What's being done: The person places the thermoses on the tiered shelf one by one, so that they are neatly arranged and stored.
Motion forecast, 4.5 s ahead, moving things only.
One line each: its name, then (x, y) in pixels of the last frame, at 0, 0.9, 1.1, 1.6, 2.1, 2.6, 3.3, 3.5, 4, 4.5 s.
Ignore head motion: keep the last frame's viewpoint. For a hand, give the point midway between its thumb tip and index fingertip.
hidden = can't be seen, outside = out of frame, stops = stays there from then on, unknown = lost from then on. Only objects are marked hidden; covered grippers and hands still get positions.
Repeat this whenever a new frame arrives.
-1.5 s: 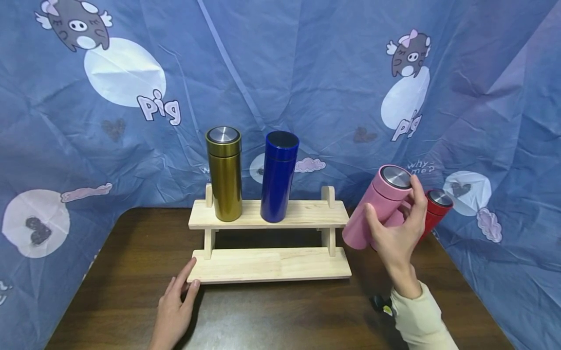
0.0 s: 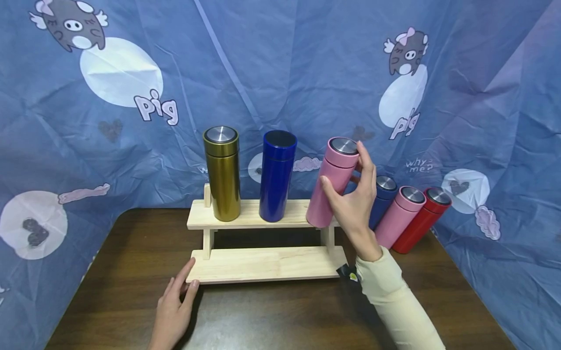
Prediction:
right hand: (335, 161) (327, 158) (327, 158) (327, 159) (337, 162) (353, 172) (378, 188) (386, 192) (406, 200) (425, 203)

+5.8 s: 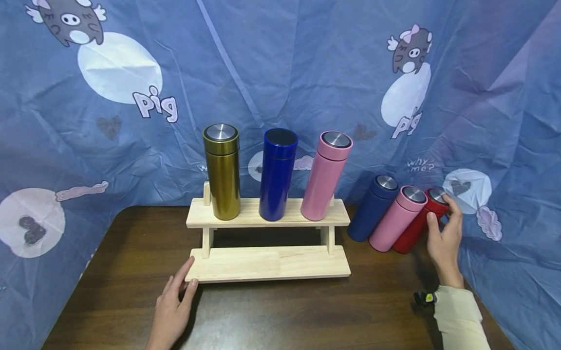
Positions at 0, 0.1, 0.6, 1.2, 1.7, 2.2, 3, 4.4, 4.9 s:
red thermos: (421, 221) (421, 221) (422, 222) (427, 226) (432, 232) (426, 236) (398, 239) (342, 237) (320, 235)
right hand: (428, 202) (427, 202) (427, 205) (436, 211) (442, 216) (436, 219) (412, 219) (349, 216) (326, 211)

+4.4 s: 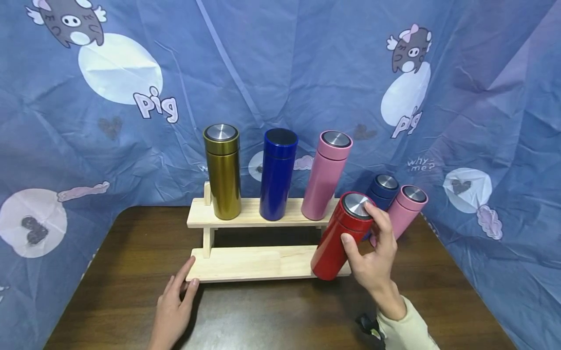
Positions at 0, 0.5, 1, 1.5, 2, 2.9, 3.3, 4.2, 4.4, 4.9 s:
red thermos: (341, 236) (319, 234) (295, 232) (275, 235) (259, 233) (237, 235) (229, 237) (223, 237) stops
right hand: (350, 215) (326, 211) (300, 209) (277, 213) (260, 213) (239, 219) (230, 222) (224, 220) (224, 219) (236, 219)

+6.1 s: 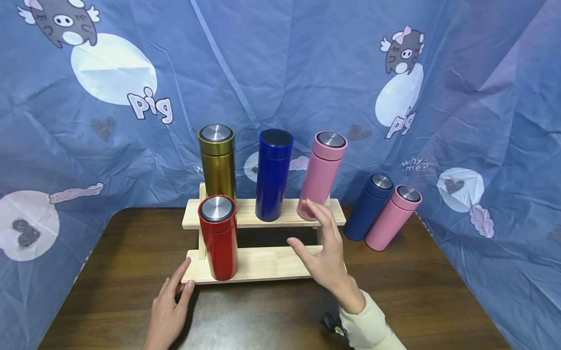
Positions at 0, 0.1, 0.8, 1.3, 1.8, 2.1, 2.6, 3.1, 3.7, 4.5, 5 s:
right hand: (295, 216) (301, 214) (343, 197) (369, 190) (397, 187) (399, 188) (402, 189) (396, 197) (393, 199) (395, 201) (401, 198)

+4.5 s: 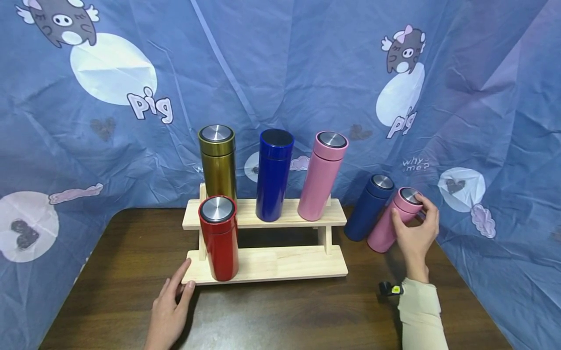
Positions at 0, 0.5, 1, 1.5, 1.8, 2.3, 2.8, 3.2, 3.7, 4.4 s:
pink thermos: (393, 220) (397, 218) (398, 216) (382, 219) (369, 222) (346, 229) (320, 235) (303, 239) (291, 237) (280, 236)
right hand: (396, 201) (403, 198) (404, 194) (391, 199) (378, 202) (351, 208) (323, 215) (304, 220) (292, 220) (280, 220)

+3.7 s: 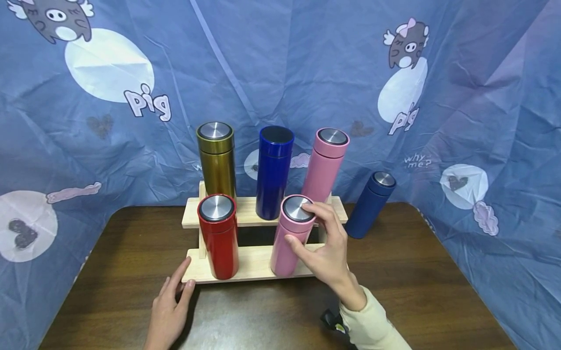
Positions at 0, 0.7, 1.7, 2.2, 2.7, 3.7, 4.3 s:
pink thermos: (291, 235) (280, 235) stops
right hand: (292, 218) (280, 219) (277, 217) (279, 217) (297, 213) (342, 197) (370, 189)

